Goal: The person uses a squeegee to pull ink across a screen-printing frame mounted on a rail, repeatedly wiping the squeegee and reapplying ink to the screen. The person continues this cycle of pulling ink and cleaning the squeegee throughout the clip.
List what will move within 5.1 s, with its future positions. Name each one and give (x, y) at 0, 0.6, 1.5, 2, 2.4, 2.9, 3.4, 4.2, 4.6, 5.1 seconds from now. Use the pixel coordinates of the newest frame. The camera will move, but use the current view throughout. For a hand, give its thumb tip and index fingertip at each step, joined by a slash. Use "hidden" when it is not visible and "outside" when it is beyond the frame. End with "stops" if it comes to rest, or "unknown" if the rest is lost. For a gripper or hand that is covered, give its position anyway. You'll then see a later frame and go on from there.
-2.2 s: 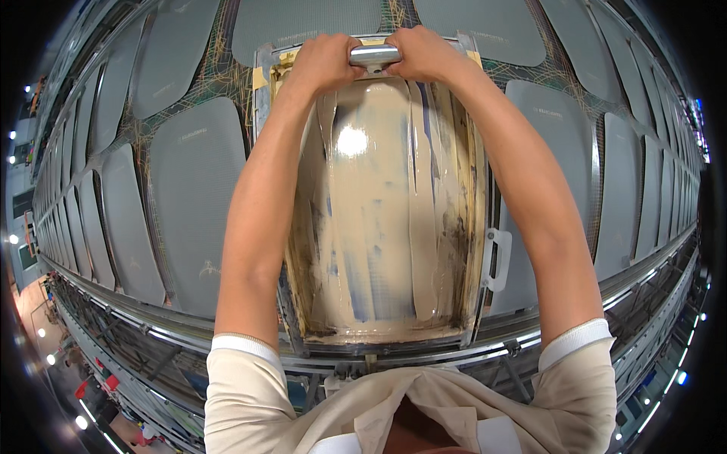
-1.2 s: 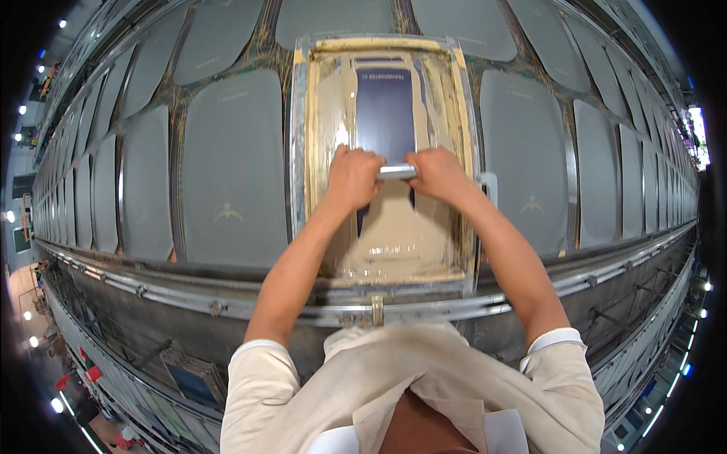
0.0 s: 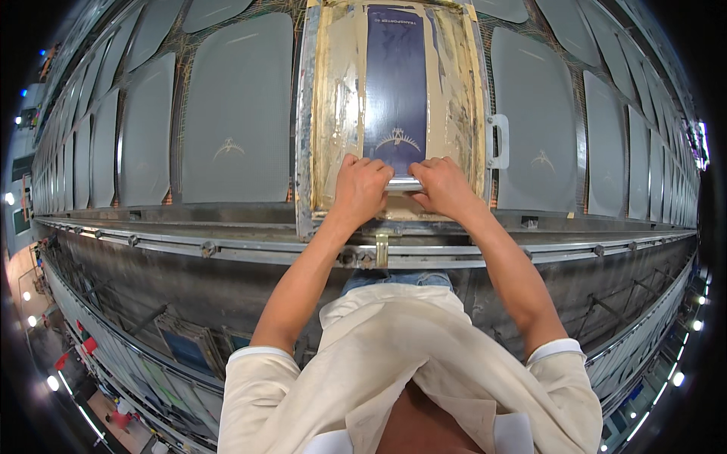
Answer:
metal-handled squeegee: (402, 185) (397, 197) (234, 221) (241, 59) (251, 13) (242, 121) (242, 134) (249, 30) (240, 190) (242, 196)
ink-covered screen-printing frame: (394, 111) (400, 107) (263, 116) (264, 116) (264, 116) (264, 116) (264, 116) (264, 116) (264, 116) (276, 109)
left hand: (381, 191)/(388, 177) (371, 200)/(376, 192) (223, 228)/(227, 212) (225, 68)/(232, 55) (242, 25)/(241, 19) (228, 129)/(228, 123) (227, 141)/(228, 130) (238, 42)/(238, 33) (227, 192)/(228, 181) (228, 203)/(231, 194)
right hand: (415, 196)/(416, 181) (504, 102)/(505, 112) (332, 96)/(341, 99) (275, 54)/(289, 36) (261, 19)/(267, 11) (256, 128)/(256, 118) (254, 140)/(256, 132) (259, 36)/(263, 28) (252, 193)/(253, 178) (340, 88)/(354, 92)

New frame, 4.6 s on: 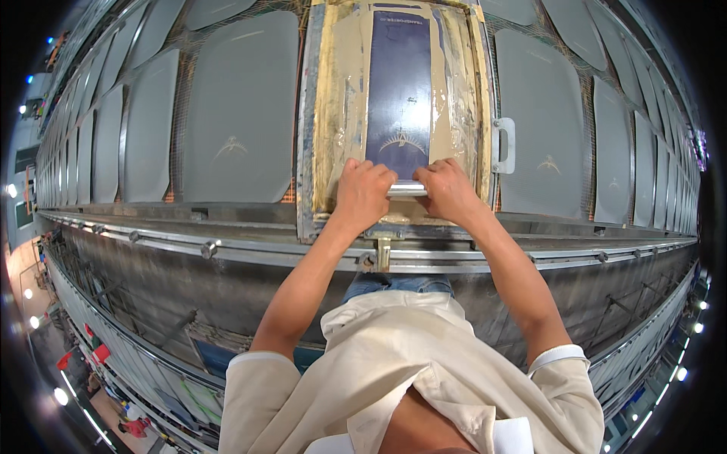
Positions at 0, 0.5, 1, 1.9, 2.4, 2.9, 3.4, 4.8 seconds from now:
metal-handled squeegee: (406, 190) (406, 195) (270, 189) (254, 88) (252, 54) (234, 190) (243, 180) (251, 127)
ink-covered screen-printing frame: (398, 113) (399, 105) (295, 102) (264, 111) stops
left hand: (385, 189)/(391, 178) (380, 202)/(388, 192) (256, 199)/(261, 185) (235, 100)/(244, 88) (248, 64)/(247, 55) (219, 178)/(233, 176) (233, 170)/(241, 170) (242, 115)/(252, 112)
right hand: (420, 194)/(423, 178) (500, 106)/(504, 111) (385, 90)/(393, 94) (389, 172)/(402, 160) (436, 248)/(443, 245) (430, 235)/(434, 231) (440, 247)/(444, 242) (423, 198)/(426, 195)

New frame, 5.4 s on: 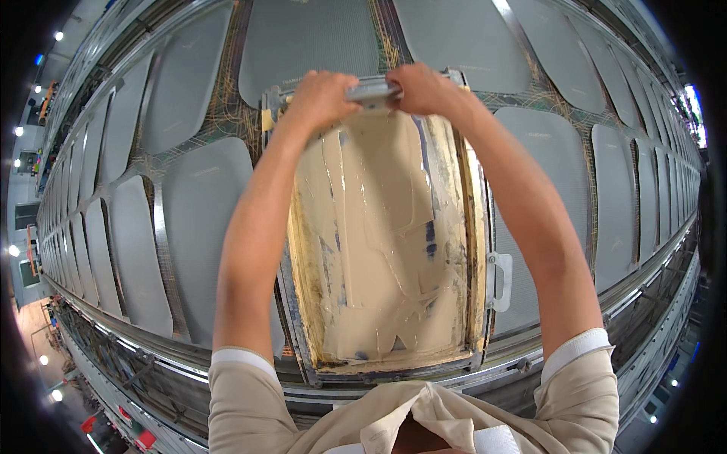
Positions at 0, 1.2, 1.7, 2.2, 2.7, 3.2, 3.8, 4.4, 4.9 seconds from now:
metal-handled squeegee: (373, 92) (399, 317) (371, 96) (387, 172) (398, 333) (394, 338) (259, 365) (226, 209) (218, 131)
ink-covered screen-printing frame: (383, 227) (383, 227) (383, 227) (383, 227) (383, 227) (383, 212) (257, 230) (263, 241) (261, 241)
left hand: (359, 111)/(354, 95) (376, 324)/(378, 315) (356, 114)/(351, 97) (368, 188)/(368, 176) (380, 341)/(386, 327) (365, 345)/(371, 335) (247, 363)/(248, 360) (211, 223)/(214, 212) (211, 147)/(210, 134)
right hand: (394, 108)/(397, 93) (420, 315)/(422, 309) (392, 109)/(395, 93) (406, 182)/(408, 168) (460, 274)/(473, 256) (503, 221)/(503, 228) (337, 247)/(348, 251) (338, 260)/(354, 263) (227, 141)/(235, 123)

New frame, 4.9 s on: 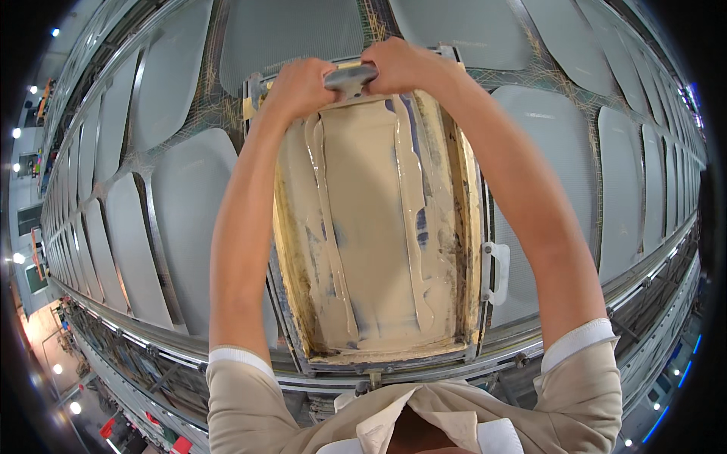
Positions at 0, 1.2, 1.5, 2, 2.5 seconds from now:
metal-handled squeegee: (350, 78) (386, 263) (362, 97) (363, 97) (395, 322)
left hand: (336, 97)/(329, 82) (366, 271)/(366, 263) (345, 117)/(341, 105) (349, 117)/(343, 103) (375, 323)/(378, 316)
right hand: (370, 91)/(374, 72) (406, 267)/(410, 260) (384, 110)/(386, 96) (381, 110)/(382, 98) (407, 326)/(411, 311)

